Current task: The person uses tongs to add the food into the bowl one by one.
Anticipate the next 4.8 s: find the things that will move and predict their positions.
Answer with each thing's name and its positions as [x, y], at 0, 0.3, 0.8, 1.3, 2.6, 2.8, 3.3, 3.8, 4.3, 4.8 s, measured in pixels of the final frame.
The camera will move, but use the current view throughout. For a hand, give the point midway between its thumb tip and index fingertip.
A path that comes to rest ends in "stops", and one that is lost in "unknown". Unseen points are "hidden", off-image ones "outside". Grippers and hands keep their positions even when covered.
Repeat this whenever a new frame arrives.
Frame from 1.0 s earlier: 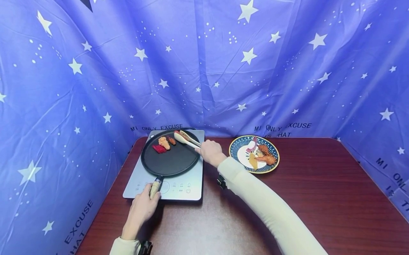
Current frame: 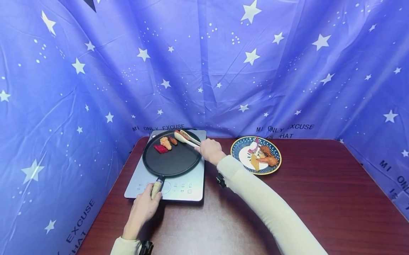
cream and pink tongs: [190, 142] [190, 139] [201, 138] [219, 140] [262, 151] [261, 151] [259, 153] [255, 153] [257, 153] [258, 156]
right hand: [205, 150] [205, 149] [217, 147] [238, 153] [280, 166] [280, 166] [278, 166] [275, 167] [276, 168] [276, 172]

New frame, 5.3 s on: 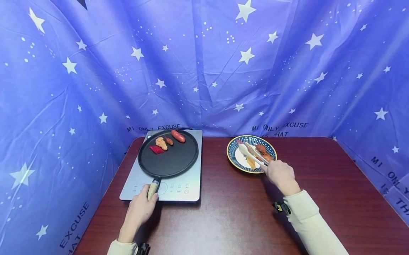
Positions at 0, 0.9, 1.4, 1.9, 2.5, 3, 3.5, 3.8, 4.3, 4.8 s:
cream and pink tongs: [254, 156] [253, 159] [254, 157] [255, 155] [248, 150] [235, 148] [216, 150] [208, 153] [201, 157] [197, 160]
pink and white sushi piece: [242, 145] [237, 147] [237, 144] [238, 140] [231, 135] [216, 133] [197, 138] [189, 142] [182, 148] [178, 151]
right hand: [273, 170] [275, 173] [274, 174] [276, 171] [267, 166] [257, 164] [240, 166] [233, 168] [224, 171] [220, 173]

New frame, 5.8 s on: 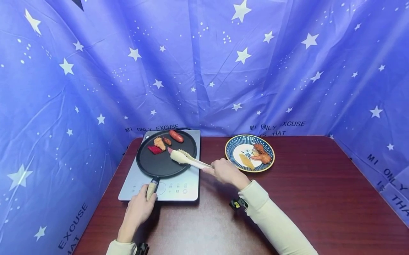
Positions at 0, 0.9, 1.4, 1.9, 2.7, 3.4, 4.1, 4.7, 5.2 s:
cream and pink tongs: [192, 161] [187, 164] [183, 165] [179, 166] [176, 166] [175, 166] [171, 164] [169, 164] [167, 163]
pink and white sushi piece: [173, 152] [167, 156] [163, 158] [159, 158] [156, 158] [155, 158] [152, 156] [150, 156] [149, 156]
right hand: [214, 174] [210, 176] [206, 177] [202, 178] [198, 177] [196, 177] [192, 175] [190, 175] [188, 175]

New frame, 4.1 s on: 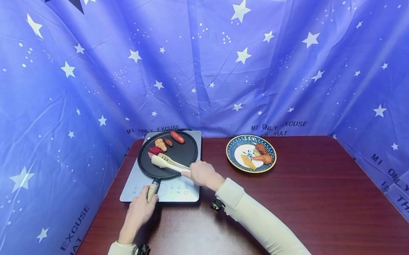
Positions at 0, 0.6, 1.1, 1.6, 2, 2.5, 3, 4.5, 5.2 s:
cream and pink tongs: [172, 165] [170, 165] [168, 164] [166, 164] [165, 164] [165, 164] [165, 164] [177, 158] [225, 157]
pink and white sushi piece: [153, 157] [151, 158] [149, 157] [149, 157] [148, 157] [147, 157] [147, 156] [146, 163] [146, 163]
right hand: [193, 176] [190, 176] [189, 176] [187, 177] [186, 177] [185, 177] [185, 176] [198, 171] [248, 171]

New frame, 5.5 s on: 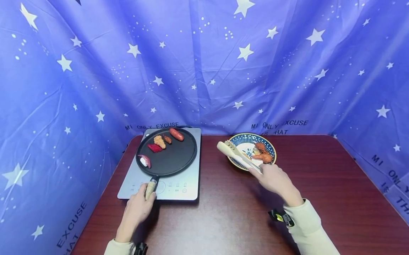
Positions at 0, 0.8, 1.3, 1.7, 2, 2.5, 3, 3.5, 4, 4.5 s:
cream and pink tongs: [239, 157] [262, 163] [264, 166] [261, 165] [257, 161] [255, 158] [255, 158] [257, 157] [261, 155] [260, 154]
yellow food slice: [247, 160] [247, 160] [247, 160] [245, 159] [242, 156] [242, 154] [241, 153] [241, 152] [242, 148] [241, 147]
right hand: [261, 174] [283, 179] [287, 183] [282, 180] [278, 175] [278, 169] stops

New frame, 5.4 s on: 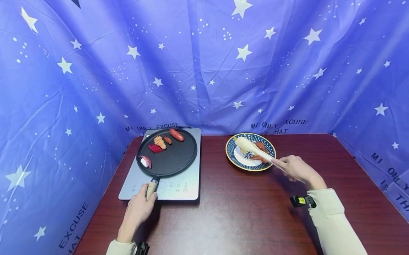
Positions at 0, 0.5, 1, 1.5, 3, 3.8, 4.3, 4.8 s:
cream and pink tongs: [259, 152] [259, 153] [258, 153] [257, 154] [226, 141] [204, 146] [198, 151] [197, 153]
yellow food slice: [241, 146] [241, 147] [240, 147] [239, 146] [207, 136] [186, 144] [181, 149] [182, 151]
right hand: [281, 167] [281, 168] [278, 168] [277, 168] [250, 155] [227, 159] [220, 162] [218, 164]

